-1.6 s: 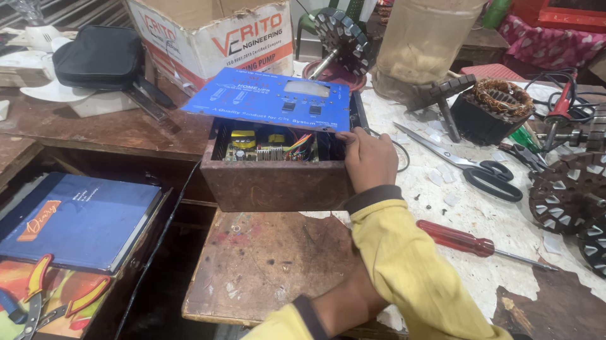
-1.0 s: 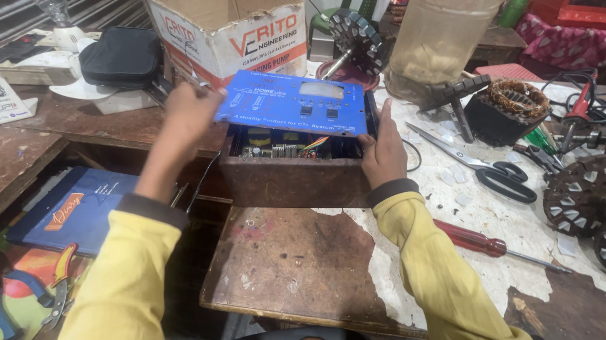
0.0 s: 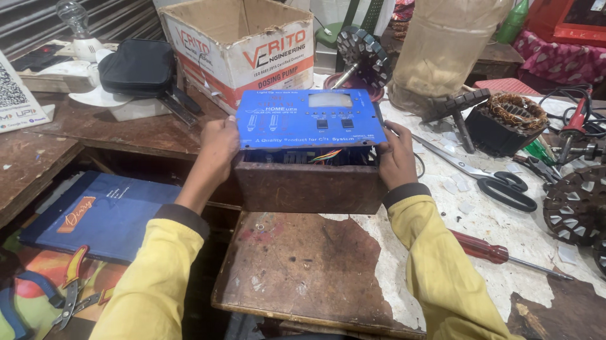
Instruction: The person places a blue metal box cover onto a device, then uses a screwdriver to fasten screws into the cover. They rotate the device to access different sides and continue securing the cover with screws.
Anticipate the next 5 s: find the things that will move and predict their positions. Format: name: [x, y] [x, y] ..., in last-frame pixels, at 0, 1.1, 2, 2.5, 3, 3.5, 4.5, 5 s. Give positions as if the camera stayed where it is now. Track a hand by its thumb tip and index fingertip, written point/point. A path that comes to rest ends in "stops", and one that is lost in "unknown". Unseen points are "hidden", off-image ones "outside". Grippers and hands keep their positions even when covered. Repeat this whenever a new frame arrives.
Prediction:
blue metal box cover: [309, 118] [319, 130] [321, 141] [321, 142] [318, 142] [316, 190] [315, 187] [328, 196]
UPS device with brown metal chassis: [309, 179] [316, 189] [330, 197] [330, 199] [324, 209] [315, 201] [316, 199] [329, 204]
left hand: [234, 110]/[246, 130] [247, 127]/[232, 144] [337, 97]/[317, 94] [333, 93]/[321, 103] [335, 79]/[328, 71] [335, 128]/[317, 118] [377, 224]/[338, 198] [267, 261]/[220, 226]
right hand: [383, 134]/[377, 125] [400, 165]/[418, 146] [417, 163]/[403, 164] [424, 162]/[406, 146] [443, 178]/[417, 149] [406, 224]/[434, 204] [398, 234]/[411, 195] [403, 239]/[412, 202]

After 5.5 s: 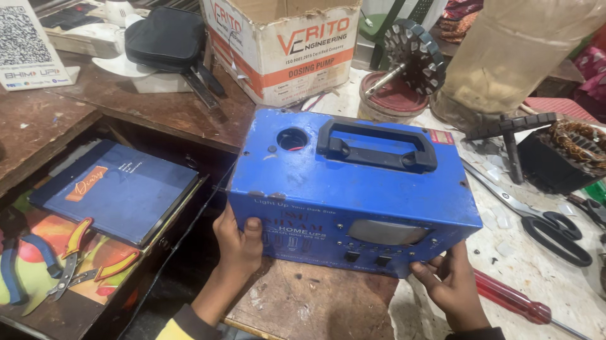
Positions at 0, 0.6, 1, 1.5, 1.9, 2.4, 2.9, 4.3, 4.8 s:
blue metal box cover: [350, 189] [349, 184] [329, 185] [332, 186] [331, 178] [329, 180] [334, 179] [342, 190] [339, 192]
UPS device with brown metal chassis: [350, 198] [347, 199] [328, 194] [330, 195] [329, 192] [328, 189] [332, 188] [340, 199] [337, 201]
left hand: [255, 219]/[257, 190] [280, 160]/[273, 132] [275, 166]/[257, 118] [261, 130]/[272, 95] [389, 235]/[399, 177] [439, 230]/[458, 201] [362, 268]/[377, 262] [344, 237]/[374, 114] [328, 231]/[378, 125]
right hand: [413, 266]/[435, 224] [402, 258]/[419, 227] [400, 263]/[415, 229] [400, 262]/[407, 229] [395, 257]/[409, 224] [397, 263]/[397, 243] [394, 250]/[419, 223] [396, 251]/[419, 226] [392, 260]/[417, 235]

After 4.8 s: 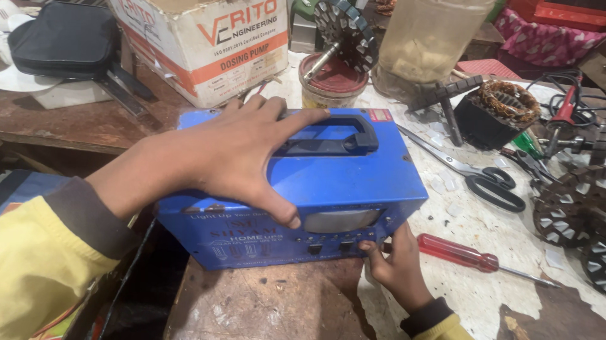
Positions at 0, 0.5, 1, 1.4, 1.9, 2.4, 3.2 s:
blue metal box cover: [294, 184] [271, 187] [262, 184] [264, 180] [280, 183] stops
UPS device with brown metal chassis: [294, 194] [269, 195] [259, 191] [261, 187] [278, 191] [281, 197] [281, 197]
small dark screw: hidden [442, 220] [442, 220] [442, 220] [441, 217] [455, 209] [438, 216]
left hand: [285, 229]/[321, 110] [265, 214]/[302, 103] [255, 213]/[292, 100] [256, 207]/[290, 95] [280, 201]/[286, 111] [383, 309]/[424, 276] [416, 255]/[425, 234]
right hand: [358, 239]/[378, 210] [391, 247]/[380, 221] [412, 260]/[451, 235] [448, 216]/[446, 221] [439, 215]/[442, 213] [456, 202]/[461, 200] [443, 218]/[437, 211]

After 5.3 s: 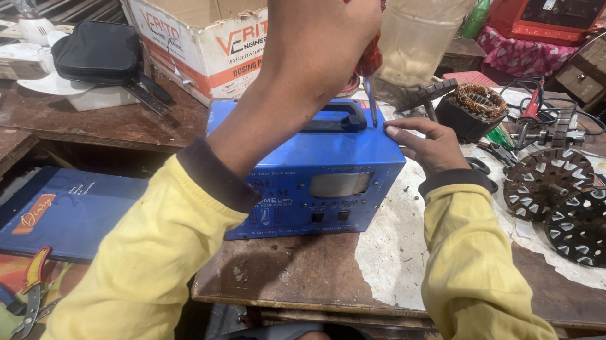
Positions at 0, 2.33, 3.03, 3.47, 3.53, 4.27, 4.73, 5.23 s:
blue metal box cover: [303, 168] [313, 167] [312, 168] [318, 169] [320, 168] [330, 168] [326, 169] [290, 166]
UPS device with brown metal chassis: [303, 178] [312, 176] [311, 177] [317, 179] [319, 178] [329, 177] [325, 179] [290, 175]
red-handled screwdriver: [369, 64] [421, 45] [454, 22] [450, 30] [441, 38] [421, 46] [425, 49] hidden
small dark screw: [376, 126] [384, 135] [381, 135] [383, 134] stops
left hand: outside/[362, 15] outside outside outside outside outside/[439, 2] outside/[442, 4] unknown
right hand: [395, 132]/[391, 124] [390, 138]/[385, 133] [387, 143]/[378, 135] [389, 139]/[379, 132] [390, 138]/[380, 131] [394, 161]/[385, 129] [389, 157]/[382, 129] [411, 170]/[392, 169]

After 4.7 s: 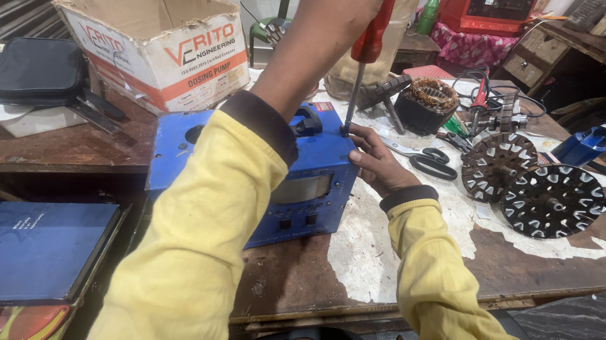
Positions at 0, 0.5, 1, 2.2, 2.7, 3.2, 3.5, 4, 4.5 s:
blue metal box cover: [289, 175] [251, 175] [251, 175] [251, 175] [251, 175] [251, 175] [251, 175] [251, 175] [260, 175]
UPS device with brown metal chassis: [289, 184] [251, 184] [251, 184] [251, 184] [251, 184] [251, 184] [251, 184] [251, 184] [261, 185]
red-handled screwdriver: [367, 49] hidden hidden [378, 239] [381, 234] [366, 253] stops
small dark screw: hidden hidden hidden [393, 197] [393, 202] [402, 199] [403, 169] [330, 106] [124, 120]
right hand: [353, 155]/[346, 128] [377, 165]/[360, 167] [388, 199]/[395, 192] [391, 198]/[394, 193] [396, 200]/[394, 195] [400, 201]/[395, 195] [392, 176]/[387, 171] [351, 119]/[341, 113] [265, 193]/[233, 118]

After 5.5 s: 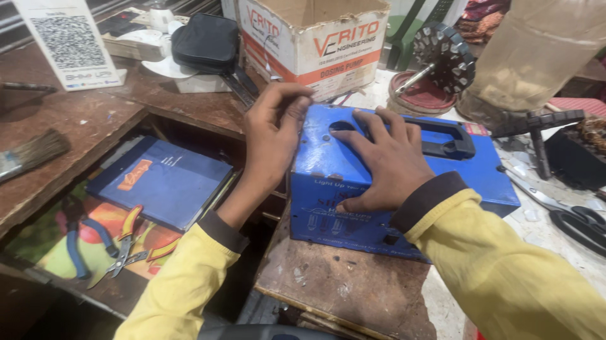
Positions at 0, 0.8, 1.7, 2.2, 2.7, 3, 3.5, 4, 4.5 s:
small dark screw: [308, 102] [306, 136] [308, 138] [306, 136] stops
left hand: [304, 102]/[305, 96] [288, 138]/[306, 133] [291, 143]/[309, 134] [299, 139]/[315, 126] [310, 138]/[321, 114] [288, 142]/[321, 114] [299, 135]/[317, 117] [304, 130]/[314, 106] [308, 129]/[319, 107]

